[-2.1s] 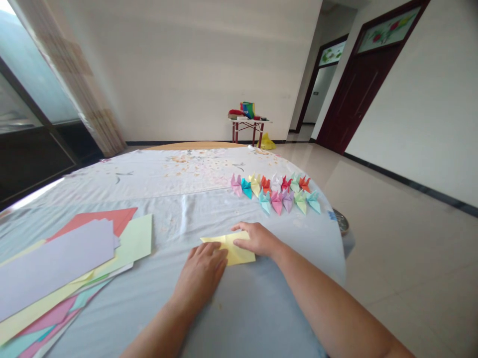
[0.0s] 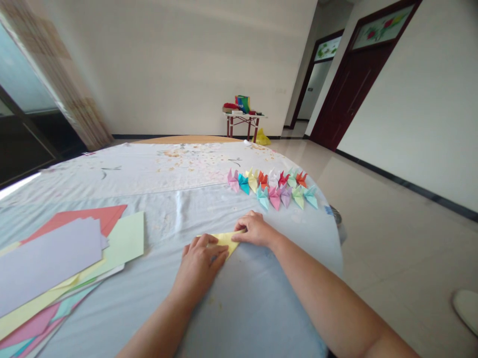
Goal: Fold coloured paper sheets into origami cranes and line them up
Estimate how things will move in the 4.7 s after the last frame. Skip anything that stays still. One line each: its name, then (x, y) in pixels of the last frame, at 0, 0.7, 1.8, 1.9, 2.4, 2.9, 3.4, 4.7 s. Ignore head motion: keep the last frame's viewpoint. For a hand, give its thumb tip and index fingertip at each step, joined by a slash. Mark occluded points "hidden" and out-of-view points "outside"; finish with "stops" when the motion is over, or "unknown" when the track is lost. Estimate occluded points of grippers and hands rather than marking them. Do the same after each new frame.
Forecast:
yellow origami paper: (226, 243) (226, 243) (228, 240) (228, 239) (229, 240) (229, 241) (228, 241) (223, 228)
left hand: (226, 253)/(230, 250) (229, 254)/(229, 249) (228, 252)/(228, 245) (228, 252)/(228, 245) (227, 253)/(227, 245) (228, 253)/(228, 245) (224, 259)/(228, 244) (213, 231)/(206, 222)
right hand: (233, 240)/(236, 235) (232, 239)/(236, 235) (230, 245)/(233, 216) (230, 248)/(234, 214) (246, 230)/(251, 209) (234, 242)/(240, 222) (246, 231)/(248, 218) (230, 227)/(235, 225)

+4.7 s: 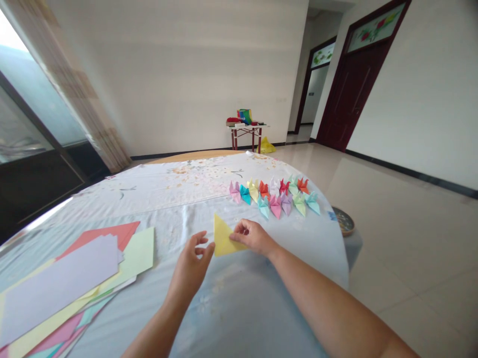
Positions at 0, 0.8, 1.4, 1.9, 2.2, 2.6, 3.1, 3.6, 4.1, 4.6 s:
yellow origami paper: (224, 239) (227, 236) (227, 237) (229, 241) (225, 246) (226, 246) (224, 252) (220, 259) stops
left hand: (213, 243)/(208, 234) (218, 241)/(220, 239) (217, 240)/(221, 237) (219, 240)/(221, 232) (235, 255)/(219, 230) (221, 243)/(217, 228) (212, 239)/(222, 234) (216, 239)/(221, 239) stops
right hand: (230, 238)/(236, 236) (236, 228)/(234, 232) (235, 229)/(229, 232) (228, 243)/(226, 237) (226, 243)/(224, 243) (230, 237)/(225, 232) (232, 241)/(225, 236) (229, 249)/(219, 246) (233, 248)/(219, 248) (233, 249)/(218, 249)

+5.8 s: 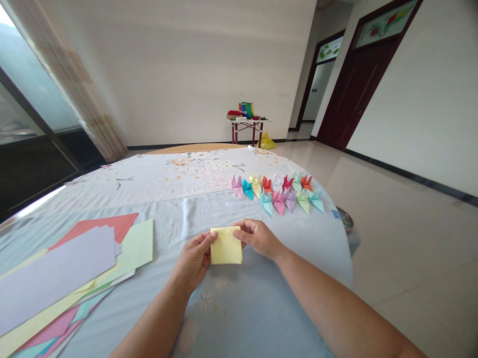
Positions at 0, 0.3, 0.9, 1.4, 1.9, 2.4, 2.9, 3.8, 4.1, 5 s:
yellow origami paper: (226, 246) (224, 246) (226, 249) (225, 254) (227, 250) (226, 250) (226, 251) (234, 253) stops
left hand: (218, 234)/(223, 231) (218, 233)/(224, 233) (223, 234)/(227, 233) (223, 236)/(225, 235) (225, 238)/(226, 236) (225, 239)/(226, 235) (224, 239)/(226, 236) (228, 252)/(235, 242) stops
right hand: (235, 233)/(230, 230) (234, 235)/(231, 226) (233, 237)/(232, 231) (232, 242)/(229, 238) (233, 241)/(231, 237) (235, 239)/(233, 237) (234, 239)/(234, 239) (238, 238)/(238, 241) (238, 239)/(237, 240) (251, 246)/(242, 245)

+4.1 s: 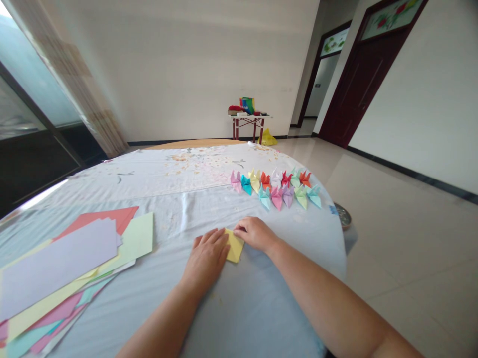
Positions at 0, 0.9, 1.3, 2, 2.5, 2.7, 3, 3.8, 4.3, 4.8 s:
yellow origami paper: (232, 246) (233, 247) (233, 249) (227, 246) (230, 244) (231, 245) (229, 237) (225, 239) (225, 237) (213, 243)
left hand: (228, 247)/(234, 236) (225, 247)/(231, 237) (229, 252)/(233, 236) (222, 283)/(224, 262) (232, 256)/(233, 246) (234, 263)/(232, 238) (225, 247)/(228, 238) (219, 235)/(221, 229) (226, 248)/(229, 249) (214, 231)/(214, 226)
right hand: (235, 232)/(234, 234) (247, 240)/(239, 239) (231, 233)/(222, 230) (229, 236)/(223, 232) (229, 234)/(227, 228) (232, 230)/(227, 226) (240, 231)/(228, 222) (232, 227)/(228, 227) (230, 236)/(231, 228) (224, 246)/(216, 237)

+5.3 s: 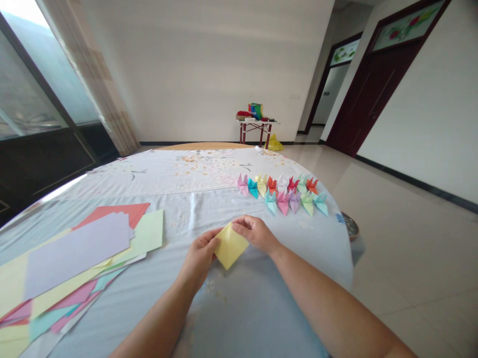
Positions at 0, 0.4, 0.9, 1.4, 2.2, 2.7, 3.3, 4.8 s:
yellow origami paper: (229, 246) (233, 250) (227, 242) (222, 236) (226, 234) (223, 225) stops
left hand: (226, 238)/(230, 229) (234, 244)/(232, 239) (226, 235)/(224, 227) (218, 230)/(217, 222) (215, 229)/(219, 222) (218, 229)/(216, 225) (217, 225)/(222, 220) (222, 226)/(224, 221)

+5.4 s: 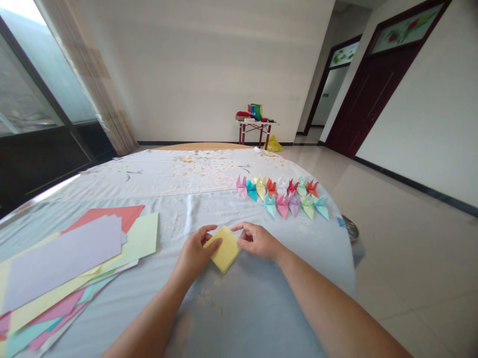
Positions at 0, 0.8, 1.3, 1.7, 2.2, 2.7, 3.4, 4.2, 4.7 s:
left hand: (222, 240)/(220, 228) (223, 254)/(228, 242) (223, 262)/(225, 262) (221, 265)/(227, 263) (221, 264)/(229, 259) (222, 266)/(231, 261) (225, 271)/(226, 279) (222, 275)/(234, 276) (216, 279)/(230, 285)
right hand: (239, 244)/(231, 232) (242, 254)/(232, 244) (245, 253)/(237, 244) (245, 250)/(239, 242) (244, 248)/(237, 243) (241, 248)/(235, 244) (230, 245)/(232, 245) stops

